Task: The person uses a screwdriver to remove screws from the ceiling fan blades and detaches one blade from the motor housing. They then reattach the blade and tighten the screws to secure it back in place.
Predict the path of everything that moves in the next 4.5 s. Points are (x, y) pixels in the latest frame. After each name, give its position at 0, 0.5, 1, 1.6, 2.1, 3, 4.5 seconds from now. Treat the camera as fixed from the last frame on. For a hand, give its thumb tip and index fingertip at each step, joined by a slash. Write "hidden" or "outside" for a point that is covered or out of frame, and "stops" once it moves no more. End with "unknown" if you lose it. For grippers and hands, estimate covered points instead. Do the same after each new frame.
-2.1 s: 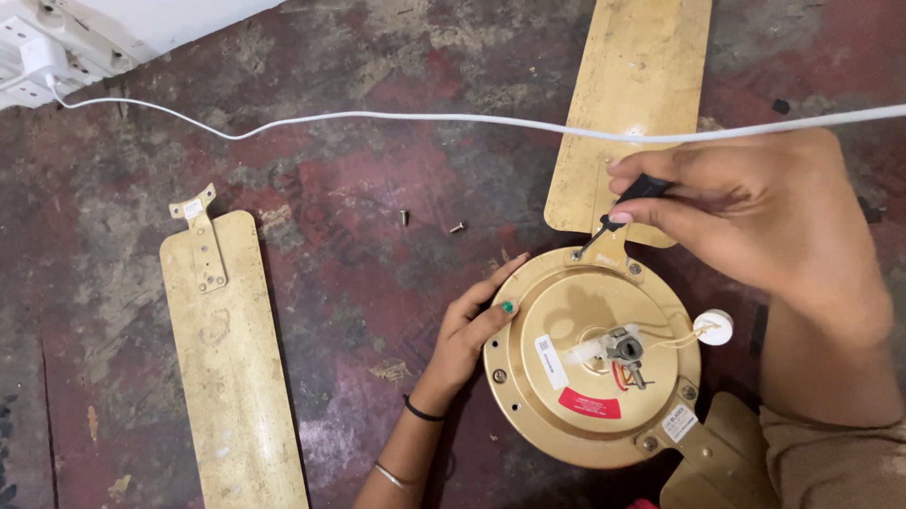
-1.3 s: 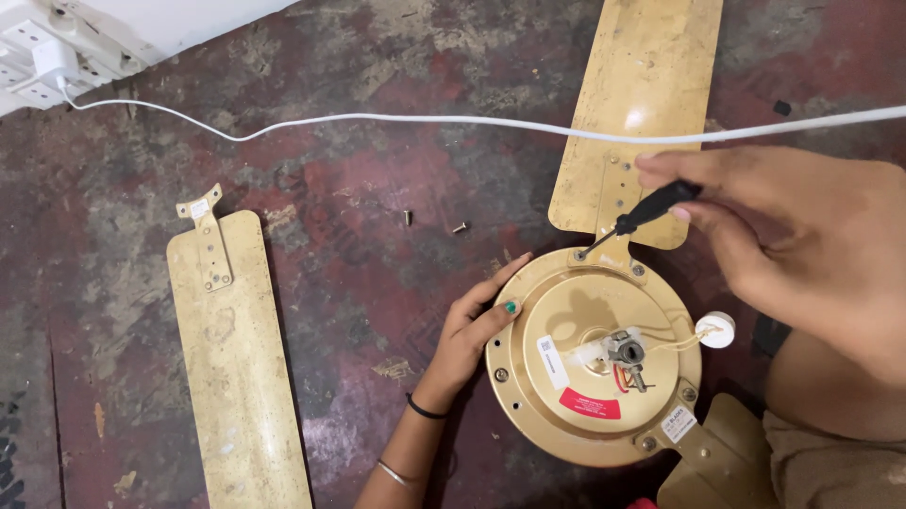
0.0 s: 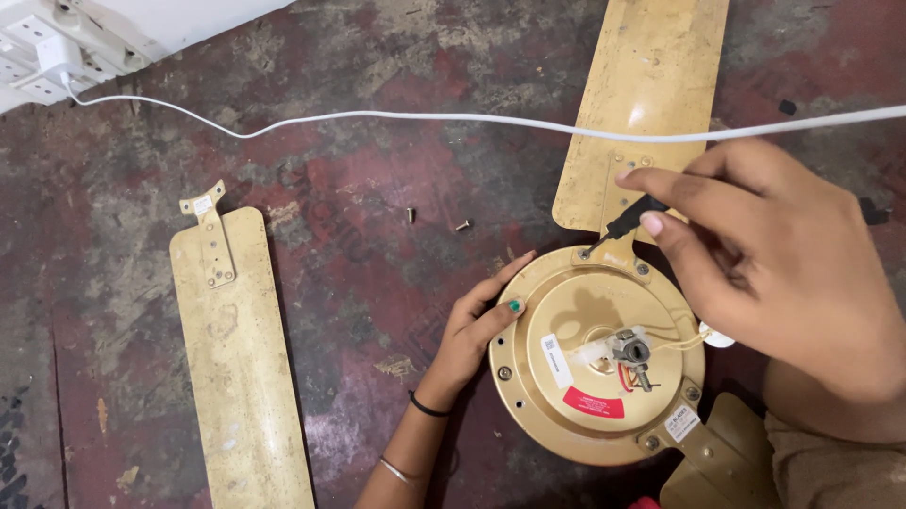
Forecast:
right hand: (663, 223)/(639, 180) (658, 231)/(650, 179) (654, 254)/(635, 198) (664, 243)/(646, 207) (669, 222)/(649, 192) (653, 225)/(638, 194) (630, 237)/(629, 169)

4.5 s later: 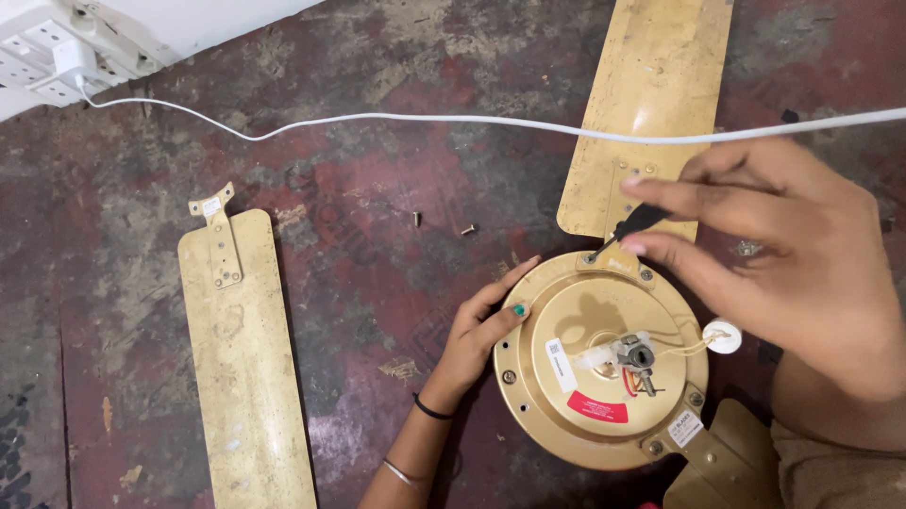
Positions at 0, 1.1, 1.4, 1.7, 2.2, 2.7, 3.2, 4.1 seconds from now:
right hand: (633, 243)/(634, 176) (662, 214)/(643, 172) (685, 204)/(646, 168) (646, 228)/(636, 191) (637, 232)/(636, 195) (656, 226)/(642, 183) (678, 226)/(654, 183) (680, 232)/(664, 205)

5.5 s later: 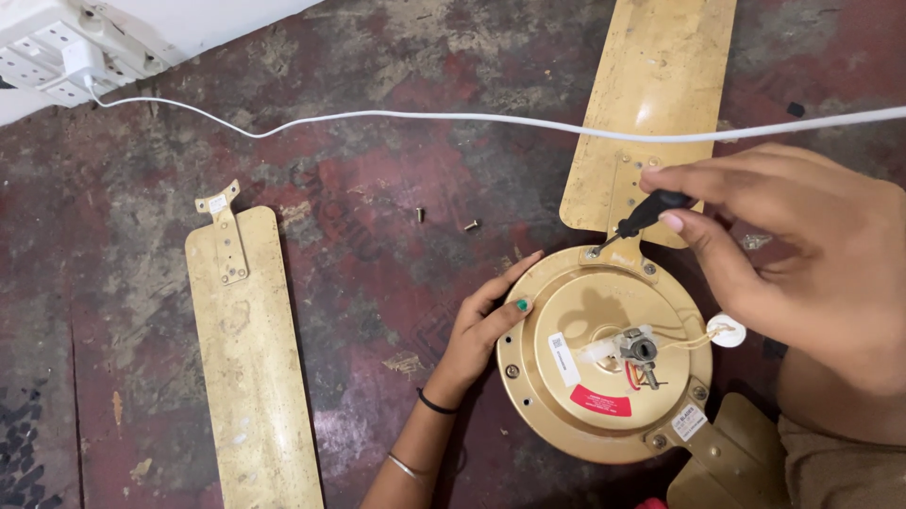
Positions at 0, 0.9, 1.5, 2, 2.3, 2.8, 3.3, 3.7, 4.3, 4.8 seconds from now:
right hand: (684, 221)/(659, 170) (657, 251)/(648, 223) (686, 230)/(654, 210) (698, 223)/(670, 189) (680, 232)/(678, 184) (673, 247)/(669, 181) (663, 237)/(665, 179) (683, 193)/(670, 158) (652, 213)/(644, 177) (672, 215)/(659, 177)

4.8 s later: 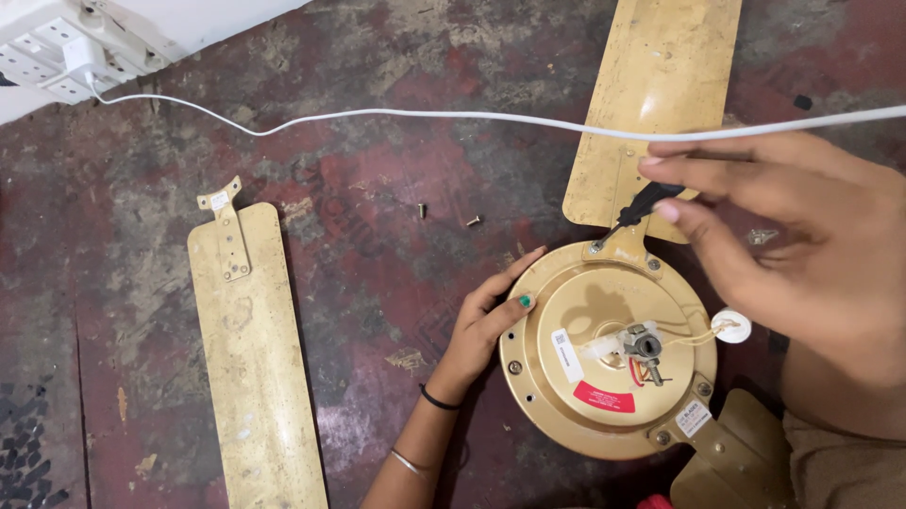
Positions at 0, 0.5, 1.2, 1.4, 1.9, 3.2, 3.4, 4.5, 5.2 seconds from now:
right hand: (684, 213)/(671, 173) (698, 192)/(684, 144) (685, 195)/(681, 155) (652, 221)/(661, 197) (704, 198)/(668, 157) (702, 202)/(662, 171) (699, 199)/(661, 158) (659, 195)/(659, 150) (671, 205)/(642, 172)

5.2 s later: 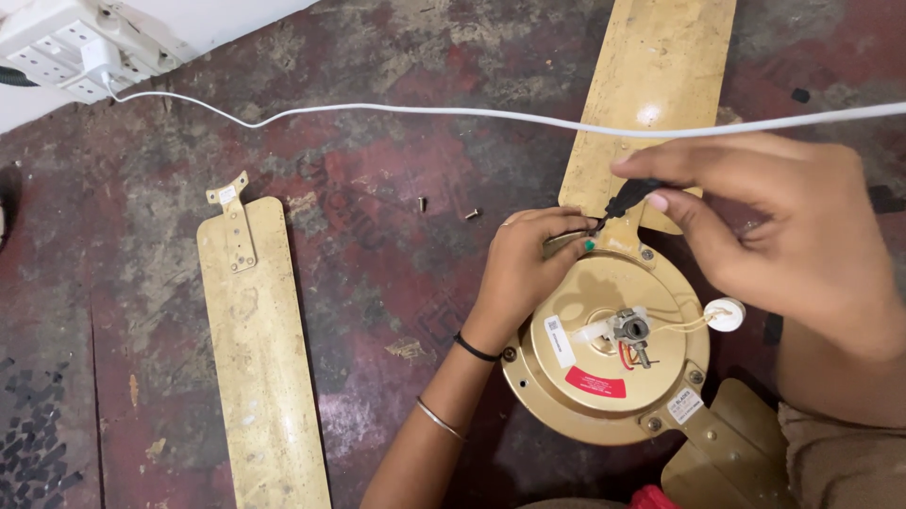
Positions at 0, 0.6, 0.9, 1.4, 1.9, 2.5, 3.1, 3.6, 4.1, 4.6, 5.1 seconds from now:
black-handled screwdriver: (626, 198) (632, 190) (631, 189) (560, 326) (560, 326) hidden hidden (543, 263) (692, 110) (672, 187) (658, 177)
right hand: (662, 193)/(632, 161) (623, 192)/(630, 133) (645, 180)/(633, 137) (639, 222)/(589, 196) (606, 250)/(617, 233) (561, 352)/(544, 317) (514, 380)/(491, 359) (641, 196)/(617, 167) (618, 187)/(611, 187) (589, 226)/(622, 217) (580, 225)/(619, 220)

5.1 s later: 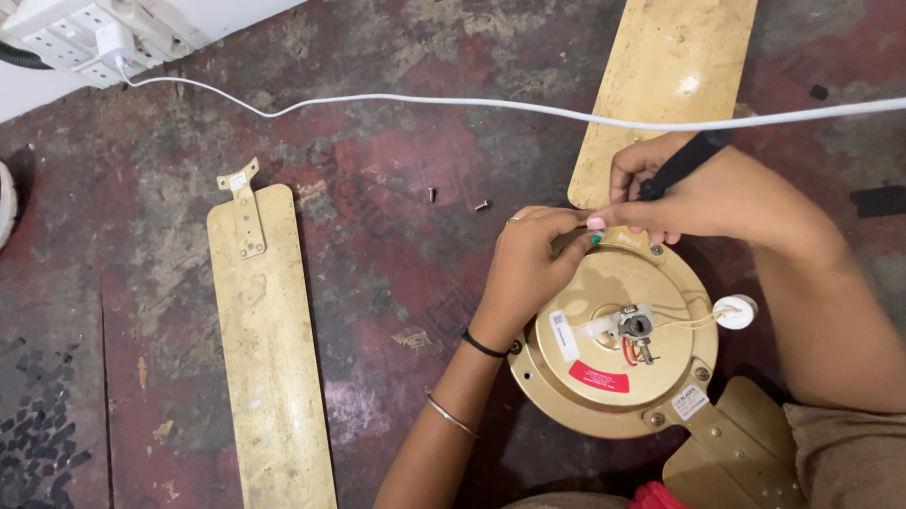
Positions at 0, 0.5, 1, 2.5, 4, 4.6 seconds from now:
black-handled screwdriver: (668, 175) (644, 170) (648, 162) (629, 182) (544, 258) (609, 170)
left hand: (593, 238)/(590, 222) (589, 234)/(600, 221) (597, 237)/(596, 218) (612, 249)/(608, 211) (604, 244)/(599, 223) (606, 248)/(598, 222)
right hand: (589, 223)/(628, 218) (615, 200)/(630, 168) (624, 172)/(637, 97) (645, 175)/(630, 120) (551, 278)/(538, 225) (612, 188)/(628, 93)

